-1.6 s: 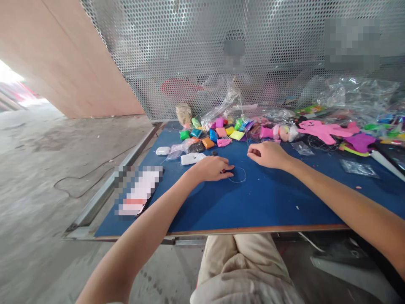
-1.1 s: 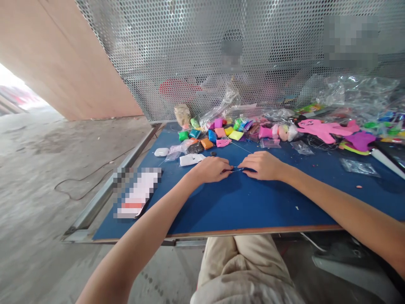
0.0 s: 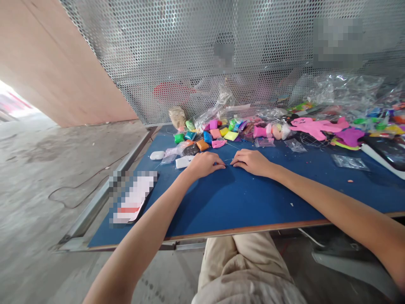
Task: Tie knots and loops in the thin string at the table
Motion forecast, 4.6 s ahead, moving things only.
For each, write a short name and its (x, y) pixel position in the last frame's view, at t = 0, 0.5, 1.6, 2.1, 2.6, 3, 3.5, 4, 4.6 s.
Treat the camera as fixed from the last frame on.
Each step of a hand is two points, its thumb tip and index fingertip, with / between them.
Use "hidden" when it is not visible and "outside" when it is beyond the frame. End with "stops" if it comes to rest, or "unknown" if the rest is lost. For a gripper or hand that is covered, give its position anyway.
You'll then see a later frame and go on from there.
thin silvery string: (229, 165) (235, 163) (239, 160) (237, 162) (237, 161) (237, 161) (236, 161) (237, 168) (232, 164)
left hand: (225, 167)/(224, 166) (226, 164)/(224, 165) (231, 168)/(228, 161) (155, 191)/(129, 174) (154, 186)/(131, 179) (153, 187)/(124, 177) (209, 177)/(208, 167) (226, 171)/(227, 169) (229, 168)/(229, 169)
right hand: (235, 165)/(232, 165) (247, 151)/(247, 149) (249, 151)/(243, 150) (247, 156)/(240, 155) (245, 159)/(238, 159) (245, 160)/(238, 159) (246, 159)/(235, 157) (244, 164)/(237, 162) (240, 171)/(234, 171)

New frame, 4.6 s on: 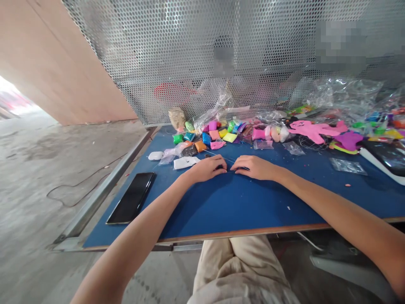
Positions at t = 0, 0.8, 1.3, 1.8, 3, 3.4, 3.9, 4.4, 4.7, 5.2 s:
thin silvery string: (229, 166) (235, 163) (229, 168) (232, 172) (230, 163) stops
left hand: (227, 170)/(227, 171) (226, 170)/(226, 173) (227, 173)/(225, 174) (229, 174)/(228, 171) (225, 156)/(228, 160) (227, 158)/(230, 161) (227, 158)/(229, 159) (228, 161)/(229, 163) stops
right hand: (237, 173)/(232, 173) (246, 159)/(239, 158) (237, 171)/(232, 170) (235, 173)/(235, 172) (244, 158)/(237, 154) (244, 156)/(242, 156) (243, 157)/(240, 157) (242, 159)/(238, 160) stops

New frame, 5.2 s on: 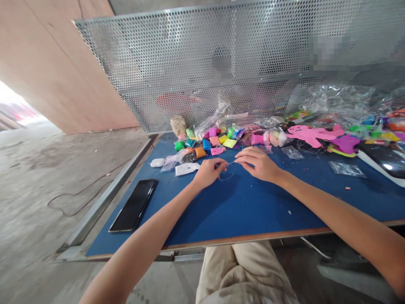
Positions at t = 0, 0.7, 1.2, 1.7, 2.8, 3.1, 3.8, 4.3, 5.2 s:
left hand: (228, 164)/(228, 168) (231, 165)/(231, 169) (232, 165)/(232, 163) (234, 173)/(233, 173) (235, 172)/(234, 169) (232, 167)/(230, 154) (229, 164)/(230, 162) (228, 166)/(231, 166) (228, 158)/(229, 156)
right hand: (242, 164)/(235, 165) (235, 167)/(232, 166) (240, 160)/(238, 163) (239, 160)/(238, 162) (240, 156)/(239, 156) (245, 151)/(244, 151) (245, 151)/(243, 152) (245, 152)/(243, 152) (236, 164)/(237, 165)

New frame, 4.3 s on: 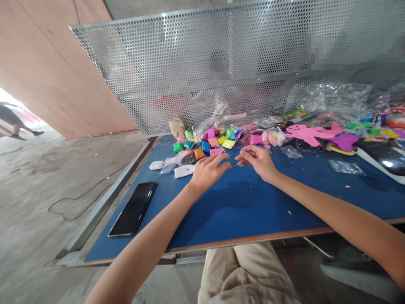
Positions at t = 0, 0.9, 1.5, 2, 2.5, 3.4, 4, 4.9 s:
thin silvery string: (234, 165) (231, 172) (232, 176) (232, 175) (232, 175) (235, 171) (234, 172) (237, 170)
left hand: (227, 167)/(230, 167) (226, 160)/(227, 157) (229, 163)/(230, 165) (230, 165)/(231, 168) (230, 165)/(230, 166) (221, 168)/(220, 161) (151, 198)/(132, 188) (235, 168)/(237, 164)
right hand: (243, 153)/(241, 153) (235, 165)/(236, 166) (236, 163)/(234, 162) (236, 164)/(233, 164) (235, 166)/(235, 165) (236, 165)/(238, 163) (237, 165)/(239, 162) (238, 164)/(240, 158)

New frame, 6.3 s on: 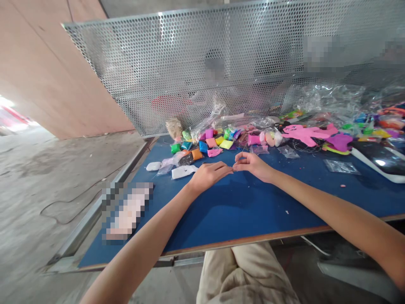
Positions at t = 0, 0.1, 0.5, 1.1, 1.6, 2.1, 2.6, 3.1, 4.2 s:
left hand: (230, 175)/(232, 171) (229, 174)/(232, 171) (229, 174)/(232, 172) (229, 172)/(230, 171) (228, 171)/(231, 169) (227, 173)/(233, 171) (231, 176)/(234, 169) (231, 177)/(233, 173) (233, 165)/(233, 172)
right hand: (235, 168)/(237, 162) (235, 169)/(236, 163) (235, 167)/(235, 167) (234, 168)/(233, 169) (235, 166)/(234, 169) (234, 171)/(232, 172) (234, 170)/(232, 172) (234, 171)/(233, 172) (234, 166)/(234, 168)

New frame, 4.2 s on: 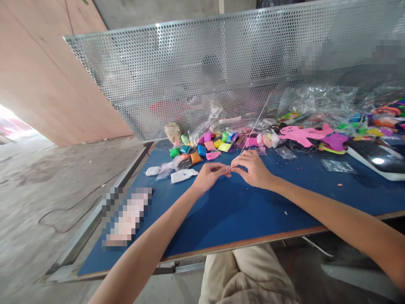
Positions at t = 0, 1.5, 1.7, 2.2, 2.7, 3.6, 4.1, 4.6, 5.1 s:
left hand: (231, 167)/(232, 175) (229, 171)/(230, 168) (226, 173)/(230, 168) (228, 169)/(229, 168) (229, 163)/(231, 167) (226, 166)/(230, 162) (231, 172)/(231, 172) (230, 173)/(231, 175) (230, 165)/(231, 168)

